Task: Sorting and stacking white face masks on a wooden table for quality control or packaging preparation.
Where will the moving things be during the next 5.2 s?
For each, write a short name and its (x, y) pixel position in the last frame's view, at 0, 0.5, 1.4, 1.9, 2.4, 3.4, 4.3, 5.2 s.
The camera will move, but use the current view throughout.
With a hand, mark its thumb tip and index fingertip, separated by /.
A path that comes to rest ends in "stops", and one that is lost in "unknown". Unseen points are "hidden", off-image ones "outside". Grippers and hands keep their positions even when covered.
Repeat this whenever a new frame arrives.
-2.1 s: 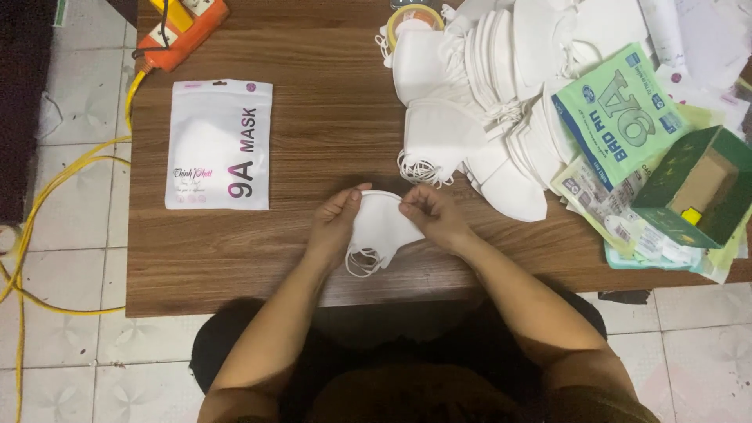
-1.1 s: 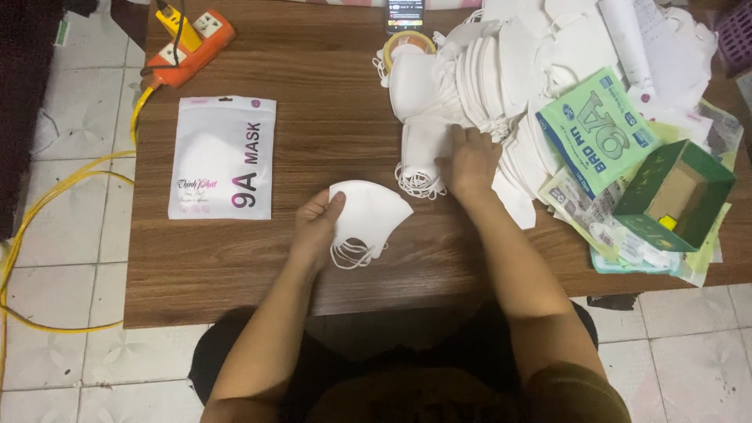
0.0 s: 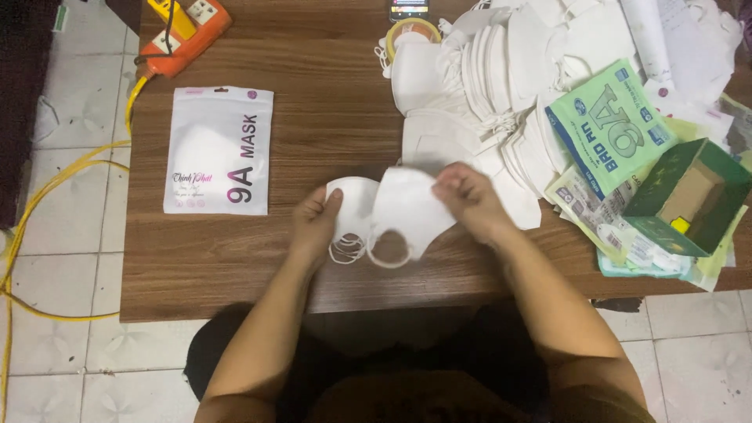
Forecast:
stack of white face masks: (351, 209) (382, 224) (378, 218) (361, 214) (385, 222) (385, 219) (378, 217) (381, 214)
white face mask: (409, 209) (385, 227) hidden hidden hidden hidden hidden hidden
white face mask: hidden (438, 148) (437, 170) (401, 218) (388, 224) hidden hidden hidden
white face mask: hidden hidden hidden (437, 141) (437, 141) (437, 141) (441, 147) (384, 215)
left hand: (334, 194)/(343, 188) (345, 195)/(363, 198) (348, 200)/(357, 197) (348, 195)/(356, 193) (355, 197)/(366, 197) (356, 205)/(364, 199) (351, 203)/(357, 197) (344, 187)/(356, 188)
right hand: (435, 190)/(436, 183) (403, 208)/(402, 203) (459, 166)/(460, 158) (414, 197)/(416, 191) (398, 203)/(404, 200) (459, 158)/(464, 128) (478, 143)/(478, 134) (414, 194)/(409, 186)

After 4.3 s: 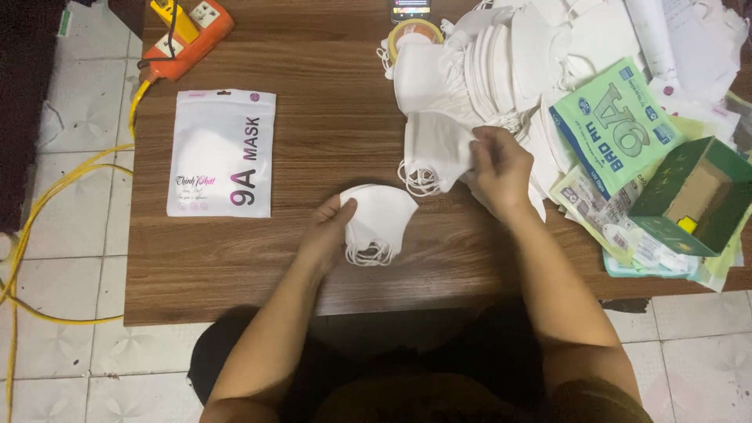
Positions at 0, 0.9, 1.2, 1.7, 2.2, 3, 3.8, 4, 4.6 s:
white face mask: (441, 148) (384, 216) (383, 221) hidden hidden hidden hidden hidden hidden
white face mask: hidden (437, 143) (437, 143) (437, 143) (437, 143) (431, 142) (377, 219) hidden hidden
left hand: (351, 204)/(357, 198) (344, 188)/(356, 189) (359, 203)/(362, 197) (368, 220)/(376, 201) (364, 216)/(372, 197) (361, 208)/(364, 195) (351, 197)/(355, 197) (354, 198)/(357, 197) (347, 195)/(353, 193)
right hand: (478, 144)/(477, 134) (414, 195)/(409, 187) (408, 197)/(408, 188) (401, 203)/(404, 190) (452, 154)/(459, 135) (464, 154)/(464, 144) (408, 194)/(416, 173) (443, 156)/(452, 134) (448, 156)/(455, 132)

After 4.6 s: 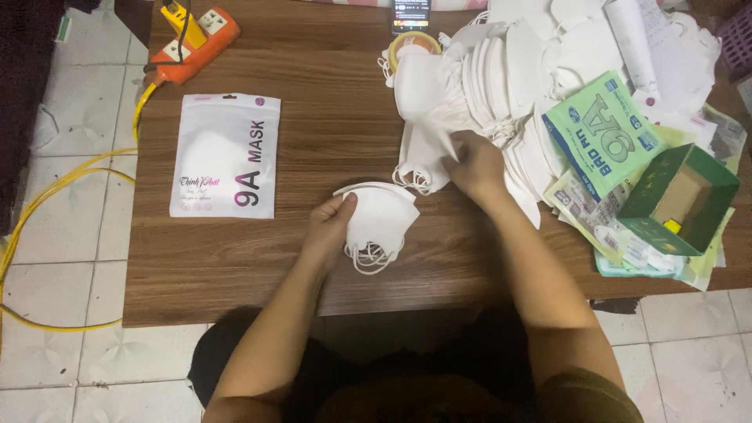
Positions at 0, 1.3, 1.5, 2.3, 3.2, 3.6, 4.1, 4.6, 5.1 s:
white face mask: (434, 141) (393, 229) hidden hidden hidden hidden hidden hidden hidden
white face mask: hidden (434, 148) (434, 148) (439, 162) (391, 226) hidden hidden hidden hidden
white face mask: hidden hidden hidden hidden (429, 148) (429, 148) (429, 148) (422, 181) (393, 225)
left hand: (351, 198)/(356, 197) (363, 204)/(372, 204) (360, 203)/(368, 202) (345, 198)/(354, 199) (359, 201)/(367, 200) (357, 199)/(366, 198) (359, 200)/(368, 202) (353, 199)/(363, 199) (355, 198)/(369, 201)
right hand: (447, 161)/(453, 139) (400, 218)/(402, 212) (429, 168)/(436, 153) (458, 156)/(465, 149) (401, 206)/(406, 202) (442, 156)/(455, 125) (443, 160)/(447, 136) (442, 178)/(447, 172) (410, 214)/(413, 211)

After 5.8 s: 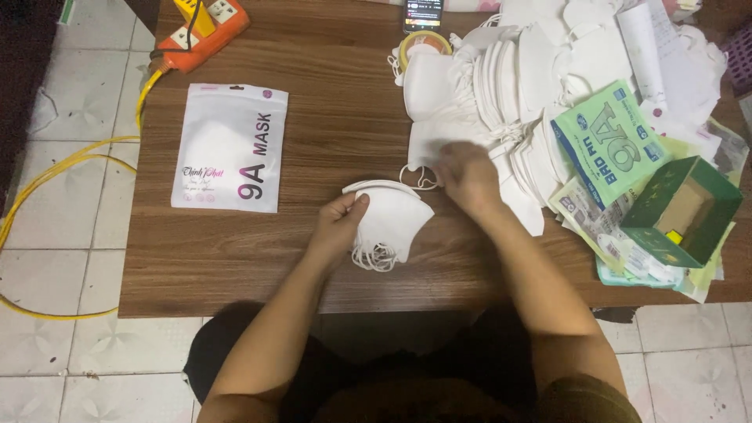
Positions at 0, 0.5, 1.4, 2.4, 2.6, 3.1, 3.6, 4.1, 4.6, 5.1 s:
stack of white face masks: (390, 217) (392, 220) (373, 217) (390, 220) (401, 231) (404, 240) (376, 215) (376, 215) (374, 214) (362, 208)
white face mask: (431, 140) (431, 140) (416, 218) (396, 230) hidden hidden hidden hidden hidden hidden
white face mask: hidden hidden hidden hidden hidden hidden (442, 176) (445, 180) (448, 174) (415, 206)
left hand: (362, 200)/(369, 196) (364, 200)/(372, 199) (360, 198)/(368, 197) (369, 209)/(374, 204) (376, 216)/(383, 211) (384, 221)/(389, 220) (348, 192)/(356, 190) stops
right hand: (437, 163)/(439, 153) (443, 150)/(446, 133) (426, 209)/(428, 208) (412, 210)/(417, 203) (433, 184)/(437, 179) (412, 216)/(406, 207) (460, 172)/(460, 151) (464, 166)/(465, 162) (472, 158)/(467, 156) (430, 179)/(432, 170)

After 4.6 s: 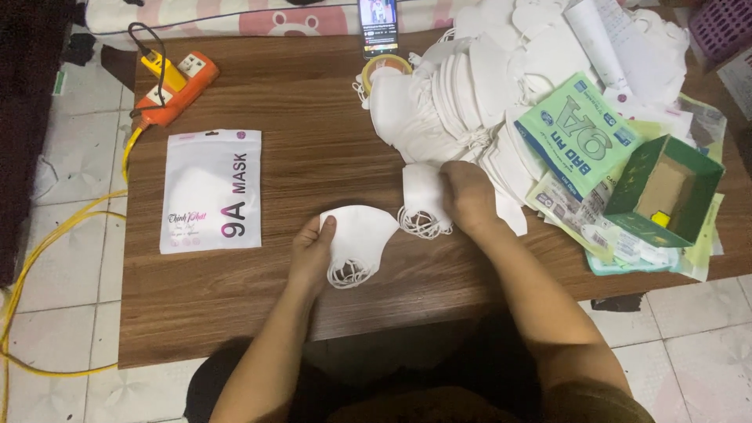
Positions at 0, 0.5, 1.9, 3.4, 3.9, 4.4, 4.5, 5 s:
stack of white face masks: (358, 239) (346, 233) (373, 243) (348, 235) (374, 243) stops
white face mask: (425, 192) (396, 226) (375, 244) hidden hidden hidden hidden hidden
white face mask: hidden hidden (435, 186) (399, 234) (378, 247) hidden hidden hidden
left hand: (328, 220)/(336, 219) (327, 219)/(337, 216) (358, 236)/(350, 204) (339, 222)/(346, 220) (348, 232)/(352, 230) (343, 228)/(346, 225) stops
right hand: (446, 174)/(442, 172) (406, 199)/(407, 190) (380, 234)/(382, 217) (410, 211)/(412, 202) (398, 216)/(400, 208) (445, 194)/(442, 166) (444, 194)/(442, 166) (452, 181)/(450, 174)

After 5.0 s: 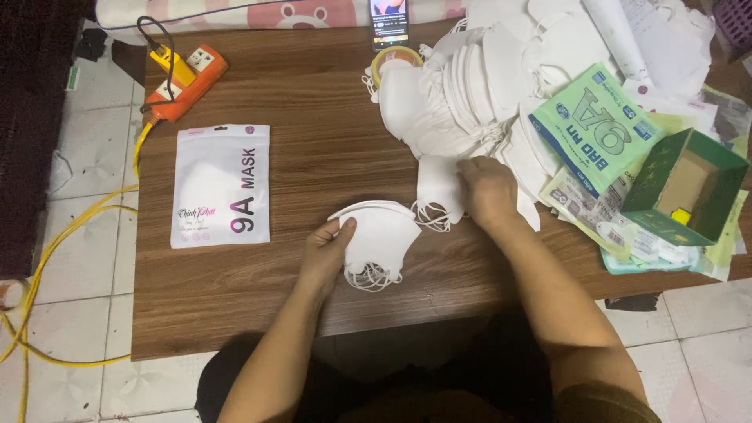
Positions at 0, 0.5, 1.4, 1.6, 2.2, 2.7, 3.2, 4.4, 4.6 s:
stack of white face masks: (378, 236) (379, 236) (379, 238) (378, 237) (371, 235) (380, 235) (385, 239) (370, 231) (363, 231)
white face mask: (439, 184) (439, 184) (439, 184) (439, 184) (421, 197) (389, 239) (389, 242) hidden hidden
white face mask: hidden hidden hidden hidden hidden (447, 178) (447, 178) (432, 185) (421, 206)
right hand: (462, 175)/(459, 168) (465, 171)/(466, 174) (466, 179)/(466, 169) (463, 180)/(460, 173) (445, 177)/(447, 166) (404, 215)/(406, 212) (400, 221)/(400, 216) (447, 176)/(451, 166) (437, 187)/(444, 171)

